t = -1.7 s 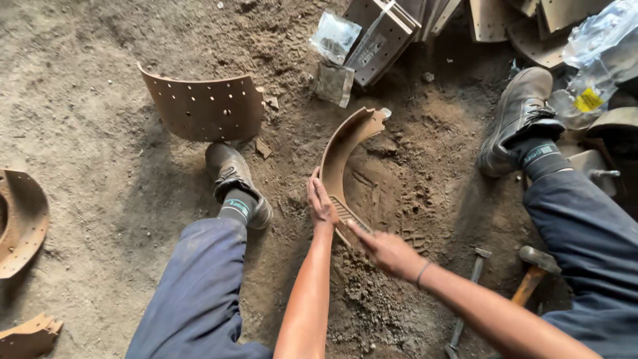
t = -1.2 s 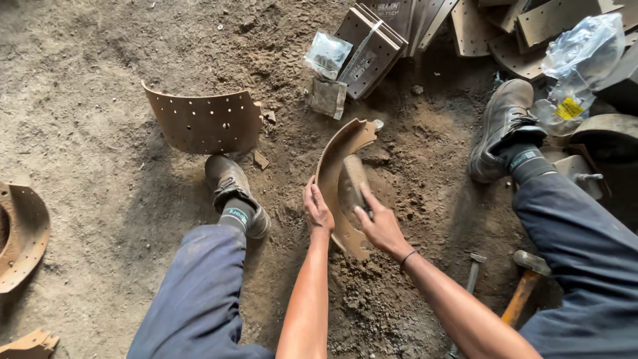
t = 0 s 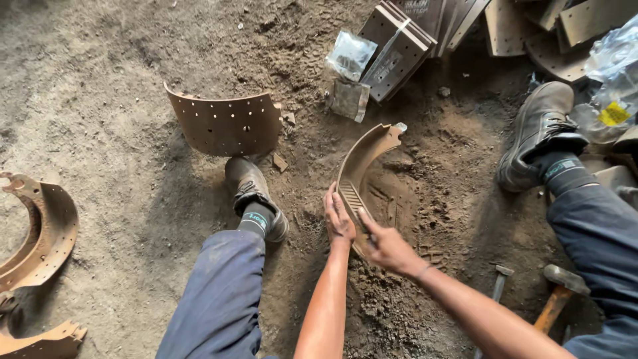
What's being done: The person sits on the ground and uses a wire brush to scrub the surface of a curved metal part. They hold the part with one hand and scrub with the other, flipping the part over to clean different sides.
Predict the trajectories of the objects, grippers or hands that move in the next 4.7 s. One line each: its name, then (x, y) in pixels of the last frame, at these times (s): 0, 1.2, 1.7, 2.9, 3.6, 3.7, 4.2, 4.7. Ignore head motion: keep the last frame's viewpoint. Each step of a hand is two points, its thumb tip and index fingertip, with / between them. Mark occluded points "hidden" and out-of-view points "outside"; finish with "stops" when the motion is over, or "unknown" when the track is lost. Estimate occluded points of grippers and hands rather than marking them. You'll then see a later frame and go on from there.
rusty curved metal brake shoe: (352, 174) (343, 183) (342, 185) (395, 179) (368, 179) stops
wire brush: (356, 208) (364, 245) (377, 254) (517, 167) (523, 155) (412, 217) (472, 185) (409, 168)
left hand: (333, 193)/(334, 181) (327, 195)/(329, 184) (324, 193)/(329, 180) (433, 220)/(424, 178) (391, 210)/(365, 178) (391, 211)/(367, 179) (379, 207)/(361, 180) (383, 209)/(362, 181)
right hand: (372, 233)/(363, 195) (366, 251)/(361, 231) (393, 269)/(373, 250) (510, 208)/(522, 162) (499, 185)/(531, 162) (417, 241)/(417, 206) (436, 208)/(448, 181) (405, 191)/(422, 165)

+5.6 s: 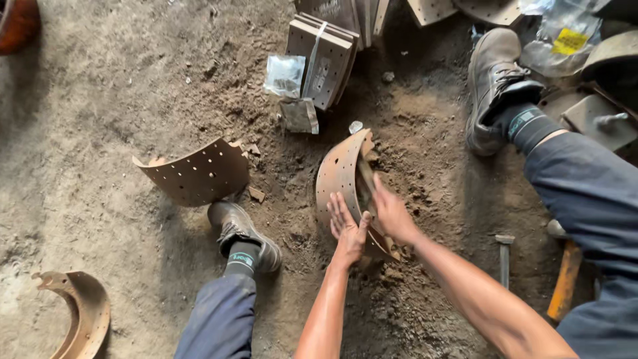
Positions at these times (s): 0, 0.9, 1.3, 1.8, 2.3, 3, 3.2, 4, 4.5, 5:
wire brush: (369, 181) (378, 143) (378, 144) (371, 174) (371, 155) (366, 181) (375, 148) (367, 192) (384, 236) (370, 196)
right hand: (376, 186)/(379, 166) (378, 155)/(384, 142) (379, 155)/(386, 143) (374, 181)/(383, 163) (373, 162)/(381, 144) (370, 185)/(377, 167) (374, 164)/(381, 149) (379, 209)/(375, 184) (393, 243)/(383, 217) (385, 220)/(375, 196)

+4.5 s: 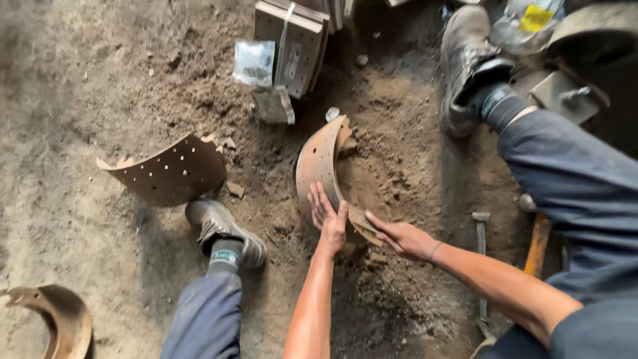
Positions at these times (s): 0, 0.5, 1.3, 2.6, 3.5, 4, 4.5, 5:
wire brush: (366, 222) (349, 183) (353, 140) (367, 150) (354, 123) (359, 125) (360, 123) (350, 161)
right hand: (375, 228)/(363, 204) (366, 206)/(355, 183) (361, 168)/(362, 144) (365, 165)/(370, 153) (350, 141)/(359, 122) (356, 148)/(363, 131) (361, 142)/(367, 122) (358, 179)/(352, 154)

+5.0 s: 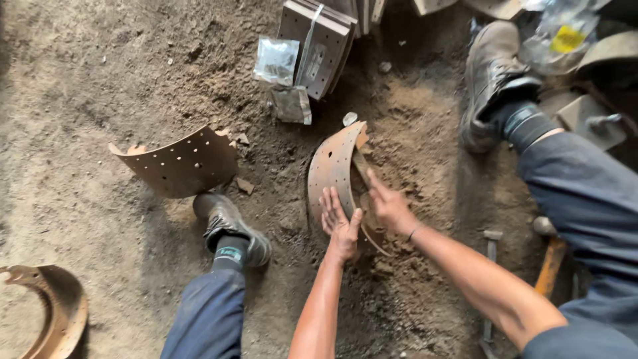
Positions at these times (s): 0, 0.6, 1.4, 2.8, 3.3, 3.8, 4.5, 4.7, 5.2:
rusty curved metal brake shoe: (334, 182) (342, 173) (321, 192) (325, 196) (322, 197) (325, 197) (330, 199) (324, 202) (324, 203)
wire brush: (365, 172) (385, 169) (333, 185) (391, 249) (385, 257) (367, 251) (365, 239) (339, 194) (338, 182)
left hand: (359, 209)/(330, 187) (359, 184)/(332, 167) (309, 157)/(307, 151) (312, 157)/(315, 148) (308, 156)/(311, 148) (311, 157)/(314, 148) (314, 157)/(318, 151) (309, 158)/(312, 149) (309, 158)/(311, 149)
right hand: (371, 190)/(368, 165) (398, 197)/(396, 171) (349, 209)/(341, 184) (426, 268)/(397, 250) (407, 273)/(381, 258) (400, 265)/(371, 245) (392, 244)/(371, 234) (357, 217)/(343, 193) (349, 204)/(341, 183)

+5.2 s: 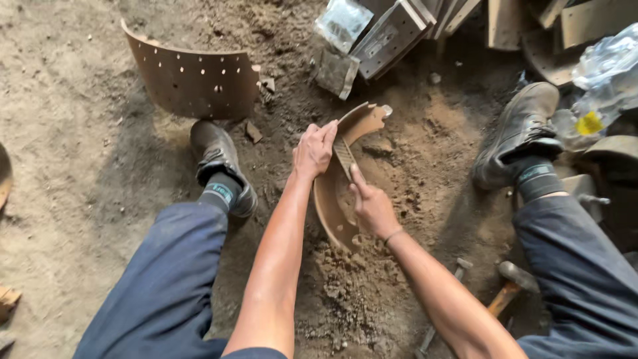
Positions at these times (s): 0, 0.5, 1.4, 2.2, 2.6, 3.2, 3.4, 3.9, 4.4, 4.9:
rusty curved metal brake shoe: (327, 177) (332, 178) (325, 181) (319, 201) (312, 186) (310, 173) stops
wire brush: (348, 164) (389, 216) (450, 212) (442, 266) (438, 247) (400, 177) (384, 160) (382, 146) (338, 192) (343, 183)
left hand: (334, 127)/(334, 120) (338, 129)/(338, 124) (318, 140)/(319, 124) (328, 170)/(312, 157) (314, 151)/(306, 147) (311, 139)/(305, 130) (309, 137)/(300, 131) (311, 140)/(304, 133) stops
right hand: (351, 188)/(350, 165) (414, 246)/(402, 220) (476, 260)/(468, 221) (464, 307)/(450, 271) (463, 297)/(453, 254) (415, 210)/(408, 178) (384, 193)/(386, 163) (381, 180)/(386, 153) (355, 208)/(336, 179) (359, 192)/(340, 186)

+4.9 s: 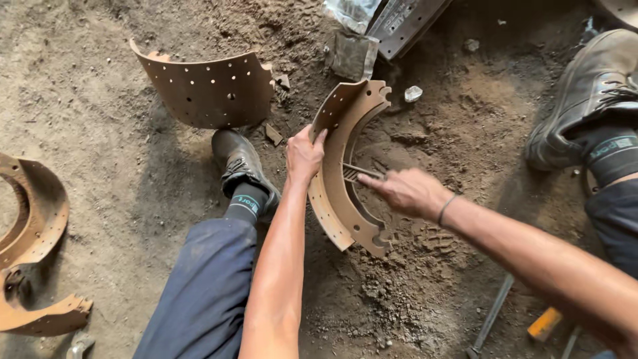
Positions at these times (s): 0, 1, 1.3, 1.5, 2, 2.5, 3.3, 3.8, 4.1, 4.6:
rusty curved metal brake shoe: (333, 167) (339, 168) (338, 168) (342, 164) (342, 167) (342, 169) (344, 168) (338, 174) (353, 164) (347, 172)
wire brush: (363, 174) (370, 177) (379, 148) (377, 148) (373, 167) (377, 149) (374, 170) (385, 140) (384, 154) (387, 142)
left hand: (325, 129)/(321, 123) (332, 131)/(326, 127) (330, 131)/(325, 123) (333, 130)/(326, 126) (337, 130)/(331, 127) (336, 131)/(332, 125) (337, 130)/(334, 125) (333, 132)/(329, 124) (350, 124)/(345, 124) (341, 129)/(338, 123)
right hand: (381, 183)/(361, 177) (394, 193)/(362, 176) (397, 163)/(376, 144) (386, 176)/(374, 156) (390, 171)/(381, 162) (403, 163)/(379, 152) (395, 186)/(377, 164) (422, 151)/(391, 135) (393, 171)/(384, 150) (410, 157)/(388, 141)

